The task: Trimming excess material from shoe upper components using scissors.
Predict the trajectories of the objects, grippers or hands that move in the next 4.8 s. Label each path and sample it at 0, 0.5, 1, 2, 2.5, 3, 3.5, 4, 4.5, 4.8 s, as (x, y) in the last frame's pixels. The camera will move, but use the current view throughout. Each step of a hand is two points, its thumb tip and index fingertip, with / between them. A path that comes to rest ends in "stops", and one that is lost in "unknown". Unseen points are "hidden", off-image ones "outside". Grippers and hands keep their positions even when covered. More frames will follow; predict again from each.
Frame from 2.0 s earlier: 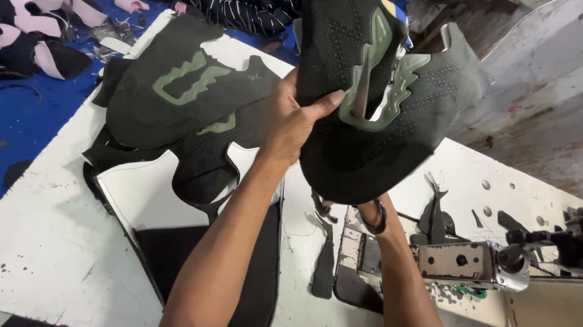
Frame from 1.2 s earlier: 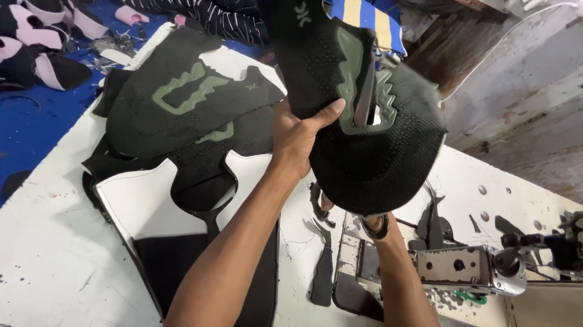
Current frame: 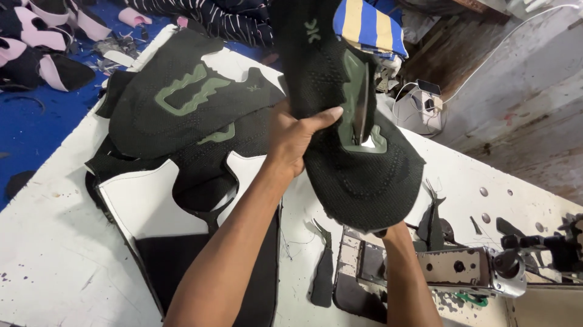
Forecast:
black shoe upper with green trim: (351, 127) (353, 124) (356, 119) (362, 121) (362, 120) (358, 119) (354, 130) stops
large metal scissors: (359, 132) (360, 130) (366, 126) (373, 129) (375, 126) (373, 126) (368, 143) (371, 139) (368, 144) (372, 141)
left hand: (337, 114)/(332, 99) (327, 96)/(330, 90) (343, 107)/(336, 88) (350, 106)/(346, 91) (346, 109)/(343, 96) (339, 108)/(334, 89) (334, 116)/(338, 104) (338, 114)/(338, 101) (337, 115)/(337, 104) (342, 112)/(342, 101)
right hand: (359, 198)/(355, 193) (355, 192)/(355, 188) (364, 193)/(361, 181) (357, 195)/(354, 189) (353, 183)/(346, 185) (353, 181)/(350, 186) (363, 190)/(365, 185) (363, 215)/(366, 207) (372, 227)/(376, 217) (380, 219)/(385, 208)

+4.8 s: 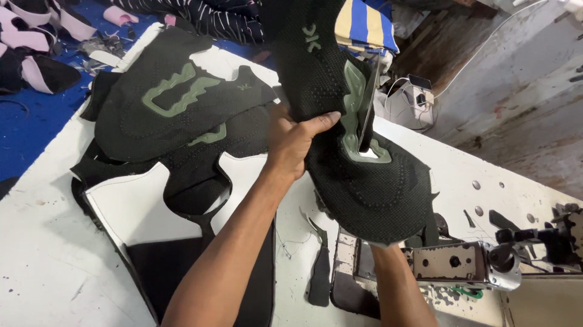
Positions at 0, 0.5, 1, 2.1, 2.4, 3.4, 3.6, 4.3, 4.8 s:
black shoe upper with green trim: (348, 134) (358, 134) (363, 136) (375, 134) (365, 121) (376, 164) (373, 169) (368, 177) (359, 176)
large metal scissors: (364, 144) (372, 143) (378, 144) (393, 138) (365, 226) (432, 235) (427, 228) (422, 230) (417, 229)
left hand: (335, 117)/(335, 107) (340, 119)/(334, 105) (345, 123)/(340, 107) (363, 120)/(357, 102) (359, 110)/(354, 91) (383, 150)/(389, 130) (382, 156)/(390, 130) (381, 163)/(387, 139) (377, 161)/(383, 141)
right hand: (374, 221)/(379, 209) (385, 223)/(392, 209) (376, 196)/(387, 179) (371, 188)/(382, 174) (350, 207)/(354, 212) (438, 273)/(401, 255) (428, 257)/(399, 242) (411, 255)/(396, 249) (402, 245)/(401, 257)

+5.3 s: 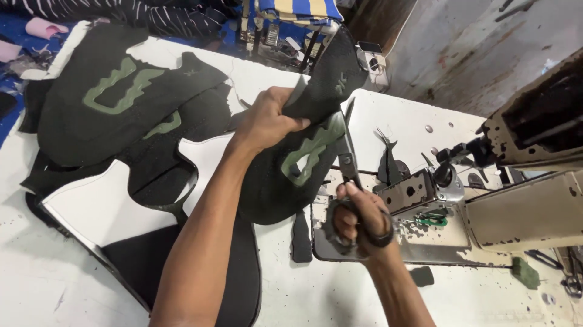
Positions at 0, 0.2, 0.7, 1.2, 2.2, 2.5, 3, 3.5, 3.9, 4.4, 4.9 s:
black shoe upper with green trim: (305, 144) (296, 128) (288, 78) (324, 63) hidden hidden hidden hidden hidden hidden hidden
large metal scissors: (351, 177) (366, 179) (340, 199) (332, 209) (343, 218) (340, 215) (335, 214) (310, 153) (165, 68) (170, 63) (304, 24)
black shoe upper with green trim: (120, 91) (120, 91) (120, 91) (120, 91) (120, 91) (120, 91) (120, 91) (120, 91) (139, 113) (156, 110) (244, 39)
left hand: (308, 122)/(310, 112) (294, 106)/(277, 82) (282, 84)/(277, 73) (281, 96)/(264, 68) (233, 92)/(194, 69) (236, 121)/(202, 98) (276, 131)/(261, 132) (288, 134)/(276, 137) (280, 121)/(279, 123) (281, 122)/(284, 123) (270, 130)/(265, 117)
right hand: (352, 188)/(341, 200) (367, 185)/(356, 192) (338, 223)/(325, 223) (322, 230)/(315, 233) (333, 242)/(326, 246) (331, 232)/(325, 237) (325, 232)/(319, 234) (289, 190)/(297, 180) (163, 102)/(174, 74) (181, 97)/(178, 61) (273, 49)/(295, 36)

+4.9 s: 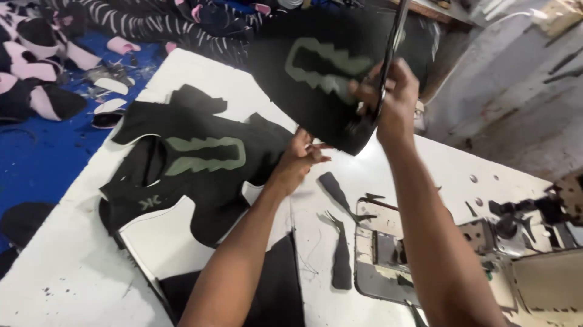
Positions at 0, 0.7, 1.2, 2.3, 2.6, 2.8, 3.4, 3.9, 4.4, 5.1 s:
large metal scissors: (387, 68) (407, 237) (362, 202) (352, 199) (348, 204) (346, 207) (355, 203) (355, 162) (357, 165) (367, 188)
black shoe upper with green trim: (328, 73) (325, 122) (322, 120) (322, 114) (319, 115) (320, 116) (325, 118) (327, 117) (327, 119) (321, 123)
left hand: (324, 155)/(319, 142) (318, 139)/(317, 122) (321, 144)/(318, 128) (322, 144)/(320, 127) (321, 144)/(319, 128) (321, 143)/(318, 126) (323, 146)/(325, 138) (322, 145)/(324, 135) (320, 148)/(323, 143) (313, 135)/(314, 119)
right hand: (353, 85)/(375, 76) (402, 262)/(386, 251) (359, 228)/(342, 217) (346, 208)/(333, 201) (332, 196)/(328, 204) (330, 197)/(327, 212) (345, 200)/(340, 216) (339, 202)/(339, 213) (346, 200)/(344, 209) (385, 213)/(356, 214)

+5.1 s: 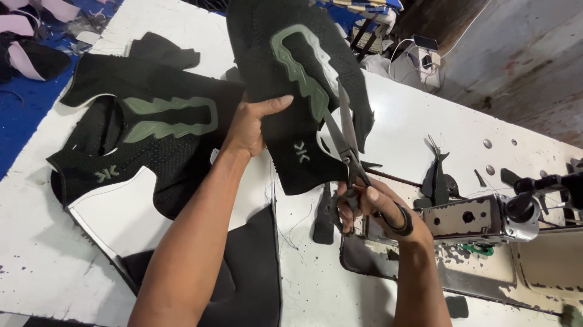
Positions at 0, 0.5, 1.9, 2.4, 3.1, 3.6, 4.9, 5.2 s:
large metal scissors: (353, 163) (348, 163) (338, 165) stops
black shoe upper with green trim: (302, 84) (323, 107) (321, 108) (327, 119) (330, 122) (334, 123) (330, 114) (340, 123)
left hand: (289, 100)/(293, 79) (299, 118)/(302, 88) (292, 120)/(302, 96) (297, 129)/(308, 109) (299, 132)/(304, 109) (304, 126)/(309, 114) (301, 113)/(306, 101) (304, 122)/(311, 105)
right hand: (371, 195)/(340, 192) (356, 195)/(332, 183) (330, 189)/(330, 194) (328, 190)/(326, 192) (326, 188)/(331, 193) (326, 193)/(322, 186) (320, 181)/(324, 188) (328, 193)/(322, 185)

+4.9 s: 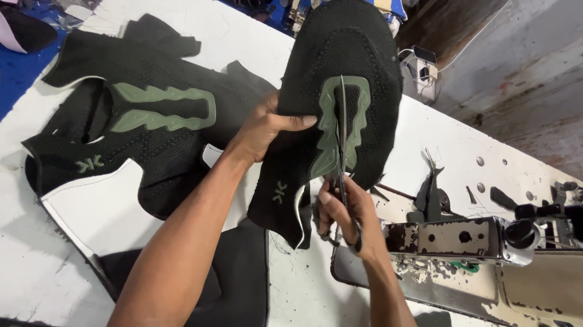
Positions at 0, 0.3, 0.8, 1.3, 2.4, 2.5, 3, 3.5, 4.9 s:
black shoe upper with green trim: (339, 125) (347, 135) (348, 138) (346, 138) (342, 141) (341, 140) (340, 142) (344, 143) (344, 153)
left hand: (310, 122)/(315, 109) (311, 131)/(319, 114) (313, 134)/(321, 117) (314, 133)/(319, 118) (321, 133)/(315, 133) (323, 133)/(316, 134) (325, 125)/(324, 118) (322, 124)/(320, 119) (330, 130)/(325, 127)
right hand: (323, 193)/(324, 199) (334, 207)/(323, 196) (334, 207)/(321, 195) (326, 198)/(323, 198) (324, 196)/(320, 191) (324, 194)/(319, 190) (324, 196)/(315, 180) (327, 196)/(324, 194) (326, 195)/(326, 170)

